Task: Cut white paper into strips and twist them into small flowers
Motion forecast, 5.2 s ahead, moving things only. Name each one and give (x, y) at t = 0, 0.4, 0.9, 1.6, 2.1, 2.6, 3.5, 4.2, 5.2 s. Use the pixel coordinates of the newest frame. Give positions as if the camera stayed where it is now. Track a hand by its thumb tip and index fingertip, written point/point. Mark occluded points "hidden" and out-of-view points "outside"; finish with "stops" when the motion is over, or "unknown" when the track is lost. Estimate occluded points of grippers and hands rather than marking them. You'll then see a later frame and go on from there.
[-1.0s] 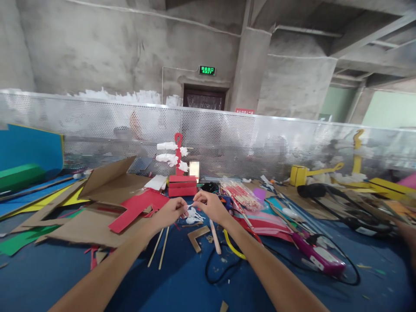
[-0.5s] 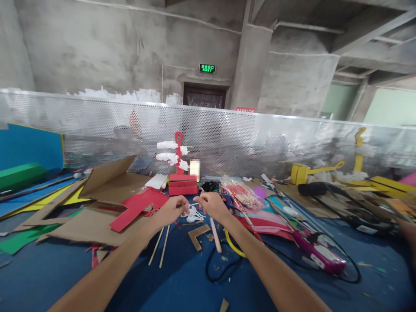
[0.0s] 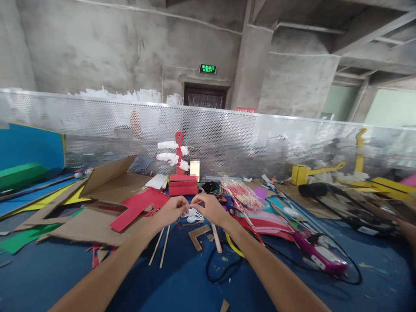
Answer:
left hand: (191, 207)/(189, 209) (189, 208)/(188, 210) (191, 207)/(190, 210) (187, 202)/(186, 205) (187, 207)/(186, 210) (188, 207)/(188, 210) (160, 188)/(159, 188) (153, 183)/(151, 179) (150, 174)/(148, 172)
right hand: (191, 206)/(192, 208) (194, 204)/(191, 202) (195, 198)/(201, 210) (195, 200)/(198, 210) (197, 207)/(195, 213) (197, 208)/(196, 216) (198, 209)/(200, 212) stops

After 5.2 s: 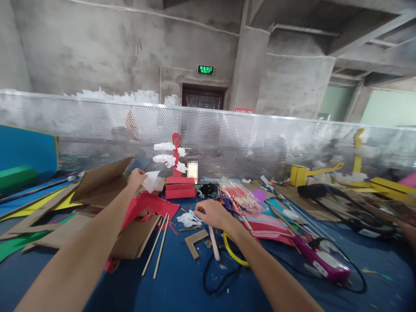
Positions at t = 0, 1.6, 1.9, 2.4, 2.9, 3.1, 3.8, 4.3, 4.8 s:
white paper sheet: (150, 181) (159, 184) (160, 184) (159, 182) (160, 182) (159, 183) (154, 182) (193, 205) (179, 205)
left hand: (147, 176)/(144, 174) (155, 189)/(154, 187) (156, 190)/(155, 187) (161, 193)/(158, 187) (160, 194)/(159, 189) (159, 191)/(158, 188) (148, 176)/(148, 178) (175, 194)/(173, 193) (170, 198)/(170, 199)
right hand: (196, 213)/(199, 216) (196, 214)/(197, 216) (195, 215)/(197, 217) (196, 215)/(197, 217) (196, 215)/(196, 217) (196, 215)/(197, 217) (196, 215)/(197, 217) (192, 210)/(187, 204) (199, 193)/(191, 194)

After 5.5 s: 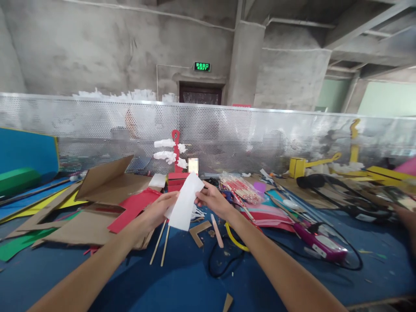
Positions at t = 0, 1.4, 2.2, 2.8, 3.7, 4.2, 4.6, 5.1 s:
white paper sheet: (185, 201) (188, 202) (186, 202) (177, 197) (169, 187) (165, 182) (154, 173) (158, 172)
yellow and red handled scissors: (229, 230) (229, 230) (229, 230) (229, 230) (232, 213) (203, 194) (195, 196) (190, 201)
left hand: (184, 197)/(190, 199) (190, 204)/(182, 198) (182, 196)/(189, 198) (179, 198)/(182, 197) (174, 192)/(173, 186) (169, 186)/(168, 179) (160, 180)/(156, 172) (163, 179)/(160, 170)
right hand: (196, 194)/(195, 187) (192, 191)/(189, 185) (196, 187)/(194, 186) (207, 185)/(206, 186) (235, 220)/(228, 208) (199, 199)/(200, 190) (199, 200)/(202, 207) (189, 208)/(194, 209)

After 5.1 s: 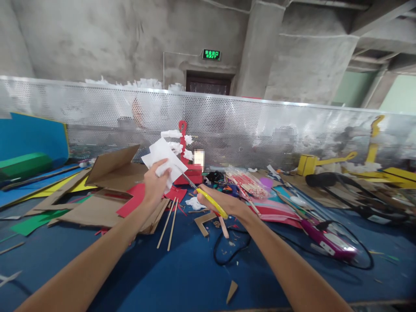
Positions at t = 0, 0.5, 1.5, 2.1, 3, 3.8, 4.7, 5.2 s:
white paper sheet: (165, 162) (168, 162) (165, 161) (171, 164) (174, 166) (175, 167) (181, 174) (181, 178)
yellow and red handled scissors: (200, 192) (200, 191) (199, 189) (200, 188) (198, 187) (199, 187) (202, 186) (205, 184)
left hand: (171, 170)/(167, 160) (173, 170)/(171, 161) (173, 169)/(168, 159) (180, 172)/(175, 160) (179, 171)/(177, 163) (181, 172)/(179, 162) (187, 177)/(186, 165) (185, 178)/(186, 169)
right hand: (196, 198)/(201, 200) (199, 193)/(201, 200) (193, 195)/(198, 196) (194, 191)/(196, 194) (194, 190)/(196, 192) (191, 190)/(197, 191) (195, 185)/(198, 193) (198, 182)/(200, 189)

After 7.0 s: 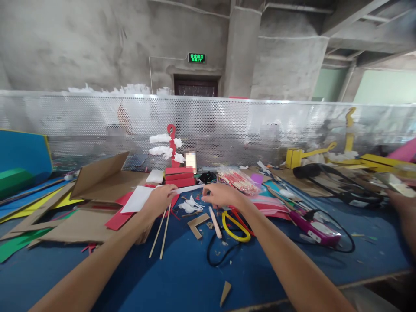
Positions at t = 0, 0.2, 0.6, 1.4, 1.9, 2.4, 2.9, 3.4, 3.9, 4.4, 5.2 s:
long white paper strip: (188, 188) (186, 183) (193, 185) (187, 194) (188, 190) (185, 194) (185, 196) (185, 195) (185, 197) (182, 195) (183, 194)
left hand: (177, 192)/(179, 193) (179, 187)/(180, 190) (187, 193)/(189, 199) (188, 193)/(182, 196) (190, 196)/(187, 198) (185, 193)/(183, 198) (184, 196)/(181, 201) (185, 197)/(182, 202) (184, 197)/(183, 201) (184, 195)/(180, 199) (182, 194)/(181, 194)
right hand: (203, 200)/(205, 200) (192, 196)/(191, 198) (192, 185)/(191, 187) (190, 192)/(190, 195) (188, 193)/(190, 195) (188, 194)/(189, 186) (187, 195)/(188, 191) (186, 196)/(186, 195) (186, 196)/(186, 195) (184, 197)/(185, 197) (186, 195)/(186, 197)

